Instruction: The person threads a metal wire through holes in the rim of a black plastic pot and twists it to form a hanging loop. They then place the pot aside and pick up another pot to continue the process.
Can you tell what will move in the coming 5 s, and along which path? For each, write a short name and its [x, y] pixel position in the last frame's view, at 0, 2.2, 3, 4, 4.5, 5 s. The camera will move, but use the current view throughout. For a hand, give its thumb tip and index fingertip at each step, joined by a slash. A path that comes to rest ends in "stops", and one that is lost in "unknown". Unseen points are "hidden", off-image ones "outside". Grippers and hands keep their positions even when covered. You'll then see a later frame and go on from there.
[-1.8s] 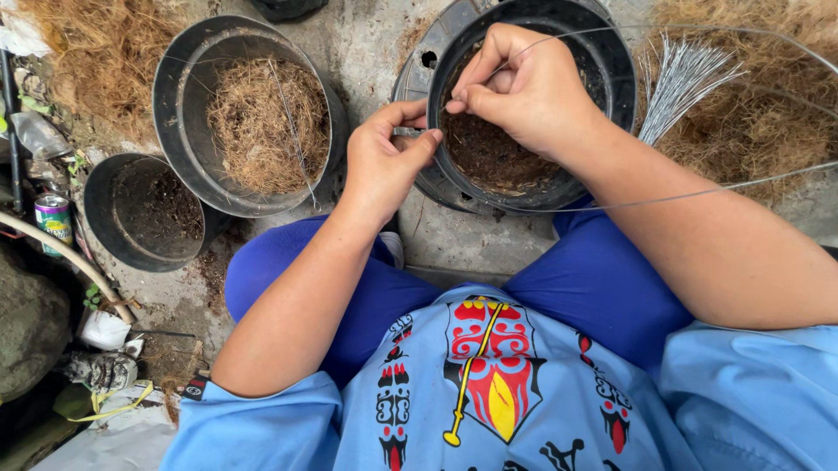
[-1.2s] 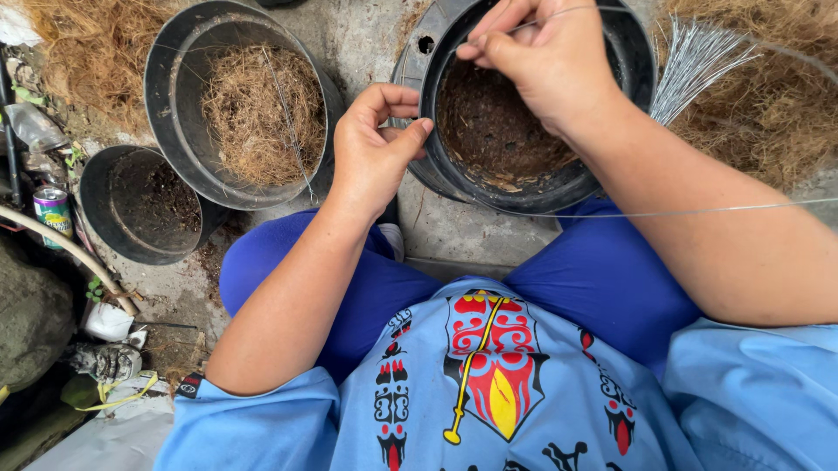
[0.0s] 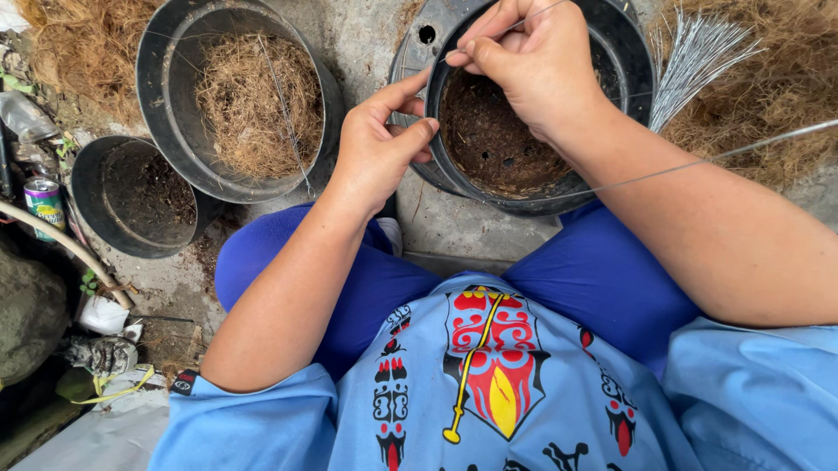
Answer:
black plastic pot with soil residue: [540, 102] [541, 104] [545, 100] [552, 100] [553, 99] [562, 89]
metal wire hanger with hook: [707, 160] [720, 153] [724, 151] [730, 154] [732, 153] [735, 148]
left hand: [434, 125]/[431, 71] [453, 140]/[438, 74] [460, 141]/[444, 77] [468, 141]/[451, 76] [468, 143]/[450, 78] [495, 171]/[458, 108]
right hand: [470, 40]/[472, 41] outside outside outside outside [513, 33]/[531, 25]

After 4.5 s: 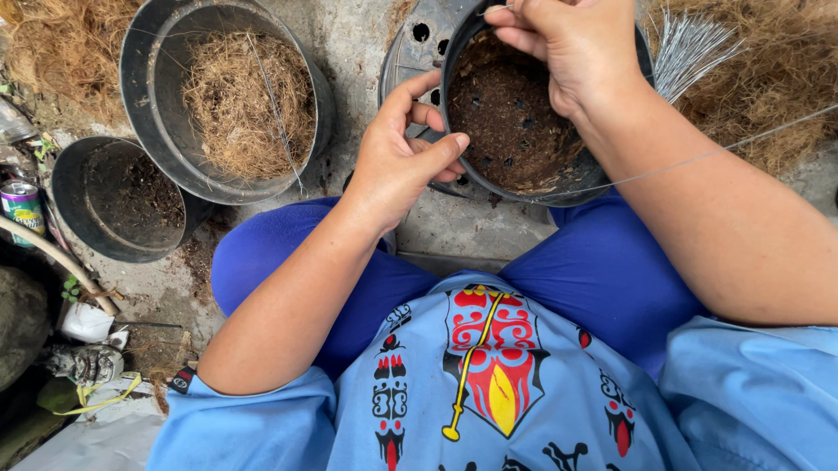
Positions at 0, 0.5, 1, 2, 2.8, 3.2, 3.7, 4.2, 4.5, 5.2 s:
black plastic pot with soil residue: [546, 97] [554, 87] [558, 80] [553, 71] [552, 77] [553, 78] [553, 77] [552, 77] [553, 80] [552, 89]
metal wire hanger with hook: [720, 149] [723, 144] [725, 115] [722, 71] [728, 84] [727, 87] [725, 89] [728, 88] [729, 88] [723, 100]
left hand: [462, 141]/[443, 76] [488, 169]/[450, 107] [479, 136]/[454, 105] [439, 63]/[442, 45] [444, 69]/[435, 43] [448, 70]/[450, 49] [451, 72]/[437, 29] [451, 75]/[444, 31] stops
right hand: outside [505, 31]/[523, 23] [475, 36]/[499, 33] [482, 27]/[487, 24] [474, 42]/[480, 44] [475, 41]/[479, 43] [471, 48]/[475, 49] [473, 43]/[473, 44] [472, 43]/[472, 44] [475, 41]/[479, 41]

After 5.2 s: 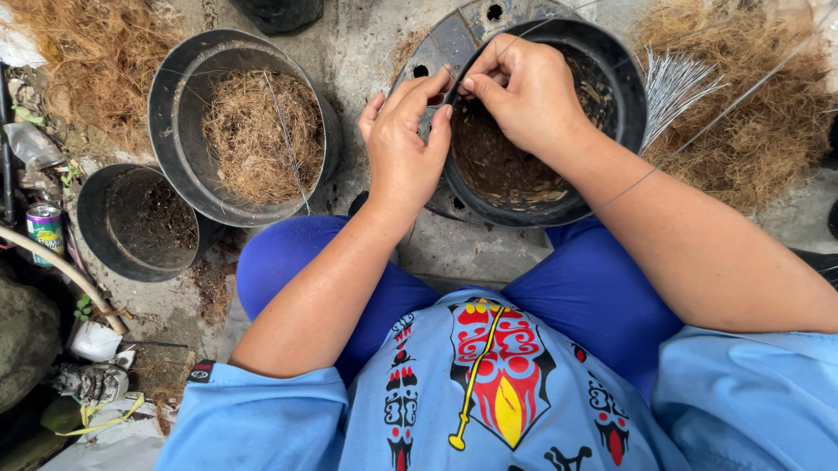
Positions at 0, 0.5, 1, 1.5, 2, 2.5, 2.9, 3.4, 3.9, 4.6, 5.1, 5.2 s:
black plastic pot with soil residue: [543, 120] [543, 120] [543, 119] [538, 129] [530, 130] [526, 144] [536, 126] stops
metal wire hanger with hook: [700, 131] [695, 114] [697, 118] [680, 129] [648, 162] [579, 112] [652, 150] [656, 144] [628, 96] [615, 102] [604, 90] [621, 91]
left hand: [448, 110]/[447, 72] [443, 107]/[456, 66] [448, 101]/[447, 101] [442, 126]/[430, 126] [436, 132]/[421, 126] [429, 117]/[425, 99] [453, 130]/[432, 122] [431, 117]/[434, 111] [438, 126]/[432, 116] [440, 111]/[438, 104] [439, 106]/[425, 91] [440, 106]/[423, 92]
right hand: [471, 78]/[475, 78] [469, 73]/[472, 73] [465, 96]/[463, 94] [451, 116]/[455, 120] [452, 114]/[456, 109] [440, 120]/[447, 115] [455, 100]/[461, 91] [458, 105]/[455, 96] [458, 108]/[464, 102] [455, 106]/[462, 94] [457, 97]/[458, 81] [457, 96]/[460, 82]

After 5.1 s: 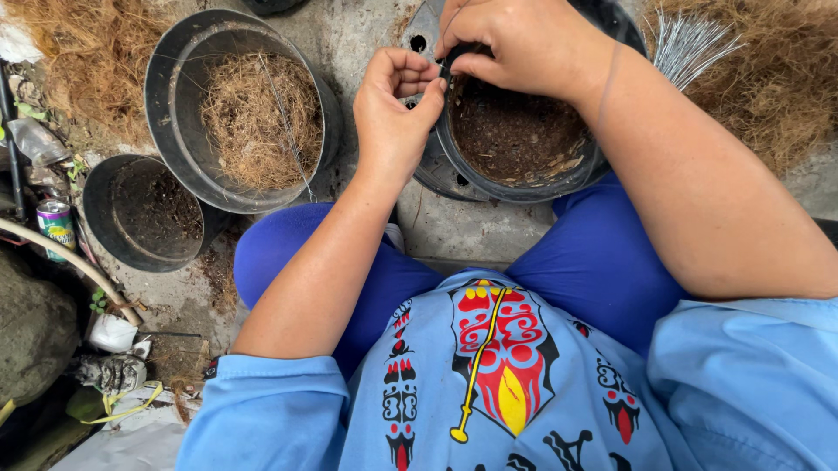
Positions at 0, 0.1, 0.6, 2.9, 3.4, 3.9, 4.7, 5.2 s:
black plastic pot with soil residue: [541, 98] [542, 97] [540, 99] [538, 100] [538, 109] [538, 117] [504, 169] [499, 188]
metal wire hanger with hook: [613, 55] [631, 55] [597, 9] [712, 18] [731, 62] [707, 133] [682, 72] [668, 57]
left hand: [440, 82]/[425, 66] [441, 82]/[423, 67] [443, 82]/[421, 71] [454, 125]/[426, 139] [421, 71]/[412, 46] [505, 25]/[511, 3] [482, 80]/[476, 73] [483, 97]/[485, 90]

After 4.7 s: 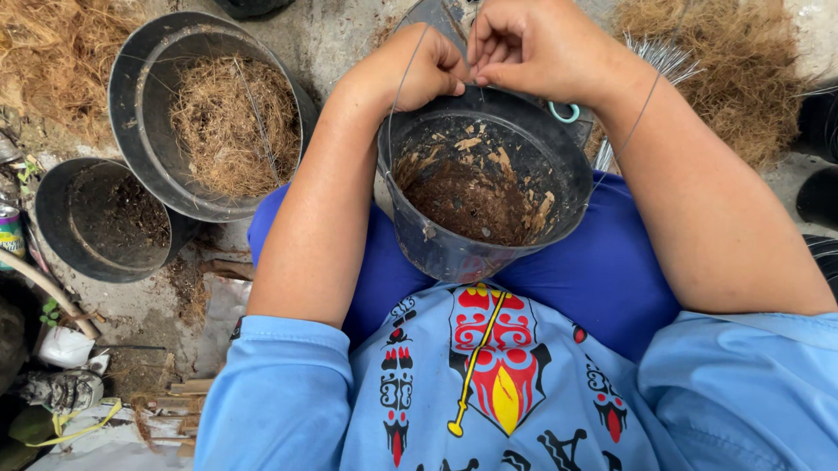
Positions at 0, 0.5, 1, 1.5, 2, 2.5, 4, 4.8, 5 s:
black plastic pot with soil residue: [482, 181] [477, 199] [473, 204] [474, 204] [473, 204] [468, 196] [478, 146] [474, 158] [471, 157]
metal wire hanger with hook: [648, 94] [635, 80] [637, 79] [634, 80] [626, 81] [610, 83] [561, 64] [559, 145] [546, 147]
left hand: [460, 93]/[455, 86] [462, 110]/[463, 103] [457, 113]/[469, 108] [456, 112]/[469, 108] [458, 116]/[465, 107] [452, 103]/[465, 95] [476, 72]/[472, 61] [482, 68]/[472, 53] [473, 71]/[459, 55]
right hand: [482, 76]/[481, 62] [475, 98]/[470, 87] [478, 113]/[474, 100] [474, 113]/[469, 104] [471, 117]/[466, 115] [467, 115]/[470, 118] [497, 33]/[496, 42] [480, 51]/[477, 57] [481, 47]/[484, 48]

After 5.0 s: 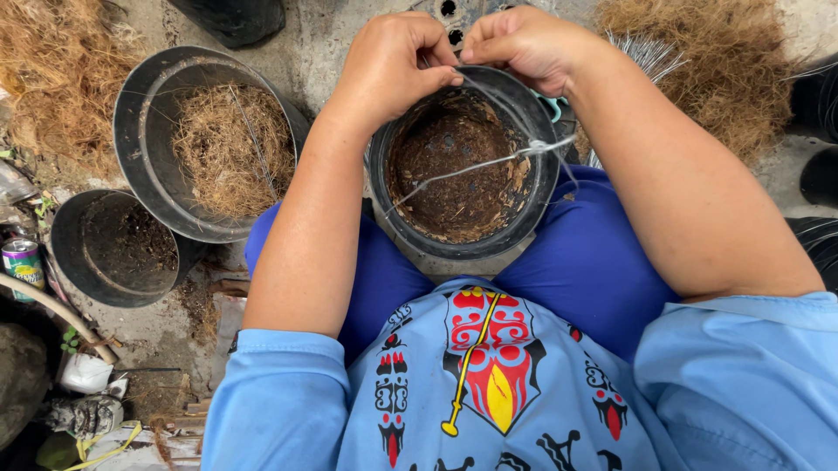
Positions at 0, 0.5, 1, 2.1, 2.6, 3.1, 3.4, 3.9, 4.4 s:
metal wire hanger with hook: [536, 147] [541, 137] [544, 100] [561, 97] [565, 81] [577, 78] [585, 85] [577, 100] [561, 74]
left hand: [457, 79]/[442, 65] [461, 76]/[437, 66] [463, 72]/[434, 66] [454, 72]/[443, 60] [451, 74]/[439, 60] [456, 71]/[442, 59] [456, 71]/[443, 58] [459, 73]/[444, 61] [459, 62]/[462, 47]
right hand: [465, 55]/[467, 56] [465, 52]/[468, 42] [480, 60]/[475, 57] [464, 81]/[465, 55] [465, 69]/[472, 54] [484, 80]/[476, 53] [472, 84]/[484, 60] [474, 74]/[489, 64] [475, 74]/[478, 57]

